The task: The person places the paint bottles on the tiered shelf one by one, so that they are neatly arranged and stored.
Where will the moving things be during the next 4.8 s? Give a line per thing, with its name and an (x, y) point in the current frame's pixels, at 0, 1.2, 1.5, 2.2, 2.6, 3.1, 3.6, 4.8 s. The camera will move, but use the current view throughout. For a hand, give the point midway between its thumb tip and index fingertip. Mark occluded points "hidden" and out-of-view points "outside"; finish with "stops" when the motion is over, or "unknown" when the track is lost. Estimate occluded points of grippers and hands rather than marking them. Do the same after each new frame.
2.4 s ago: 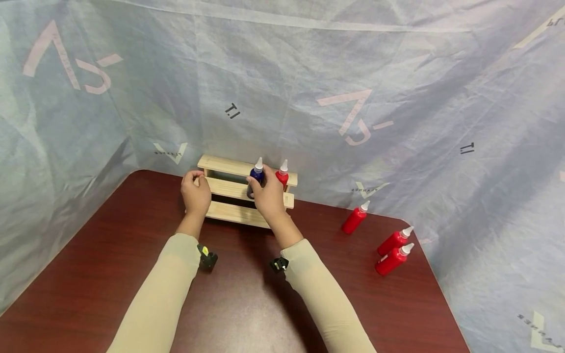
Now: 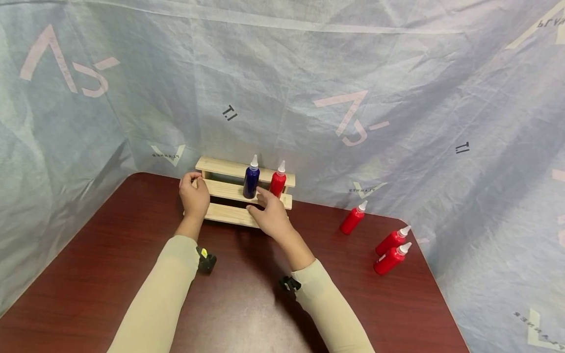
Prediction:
red paint bottle: (353, 220) (353, 220) (353, 220) (353, 220) (354, 218) (356, 217) (357, 216) (341, 212)
right hand: (255, 196) (295, 196) (310, 193) (338, 189) (353, 190) (366, 198) (363, 208) (343, 204)

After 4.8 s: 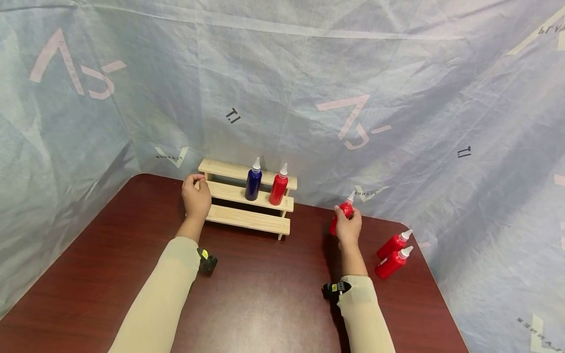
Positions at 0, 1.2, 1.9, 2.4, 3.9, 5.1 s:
red paint bottle: (343, 215) (326, 217) (311, 218) (298, 218) (260, 220) (239, 211)
right hand: (344, 206) (328, 202) (318, 202) (302, 203) (259, 213) (239, 208)

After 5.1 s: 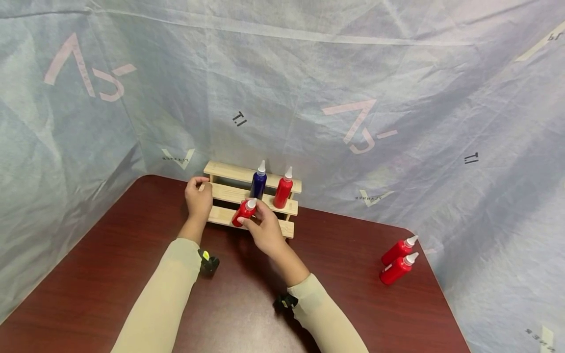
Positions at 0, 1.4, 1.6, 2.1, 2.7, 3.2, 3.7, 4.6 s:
red paint bottle: (244, 213) (234, 195) (233, 194) (227, 191) (225, 185) (224, 179) stops
right hand: (244, 210) (233, 193) (231, 192) (225, 188) (225, 179) (224, 176) (224, 180) (228, 181)

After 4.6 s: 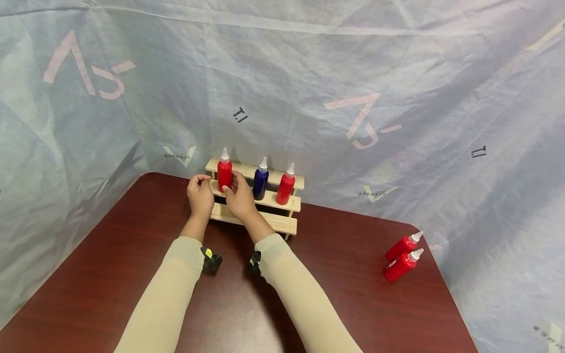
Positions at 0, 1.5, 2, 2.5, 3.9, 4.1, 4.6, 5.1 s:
right hand: (230, 178) (240, 196) (241, 204) (250, 208) (279, 229) (285, 230) (303, 235) (326, 241)

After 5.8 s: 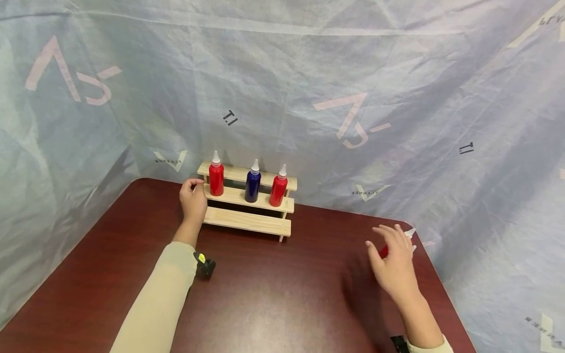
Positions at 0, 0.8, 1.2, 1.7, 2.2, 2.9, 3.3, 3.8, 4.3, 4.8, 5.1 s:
red paint bottle: (395, 263) (395, 263) (394, 263) (395, 263) (391, 260) (377, 261) (364, 257) (352, 251) (343, 245) (329, 241) (320, 240)
right hand: (373, 237) (412, 239) (402, 246) (390, 251) (391, 246) (377, 245) (367, 248) (353, 247) (345, 243) (332, 238) (323, 238)

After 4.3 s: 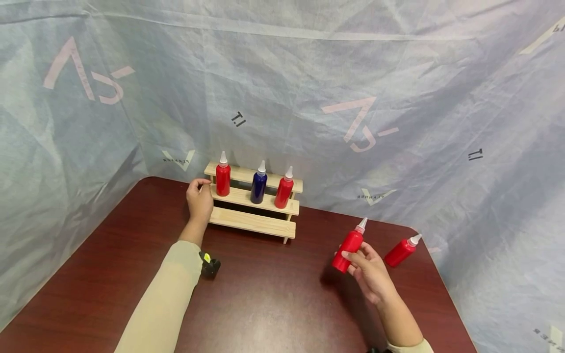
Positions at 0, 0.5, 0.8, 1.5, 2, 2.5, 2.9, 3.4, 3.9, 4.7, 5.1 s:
red paint bottle: (349, 249) (335, 244) (326, 243) (315, 243) (308, 241) (299, 238) (294, 231) (288, 226) (283, 220) (273, 214) (271, 213)
right hand: (351, 247) (337, 242) (328, 241) (317, 242) (309, 238) (302, 234) (297, 229) (292, 222) (286, 219) (275, 212) (274, 211)

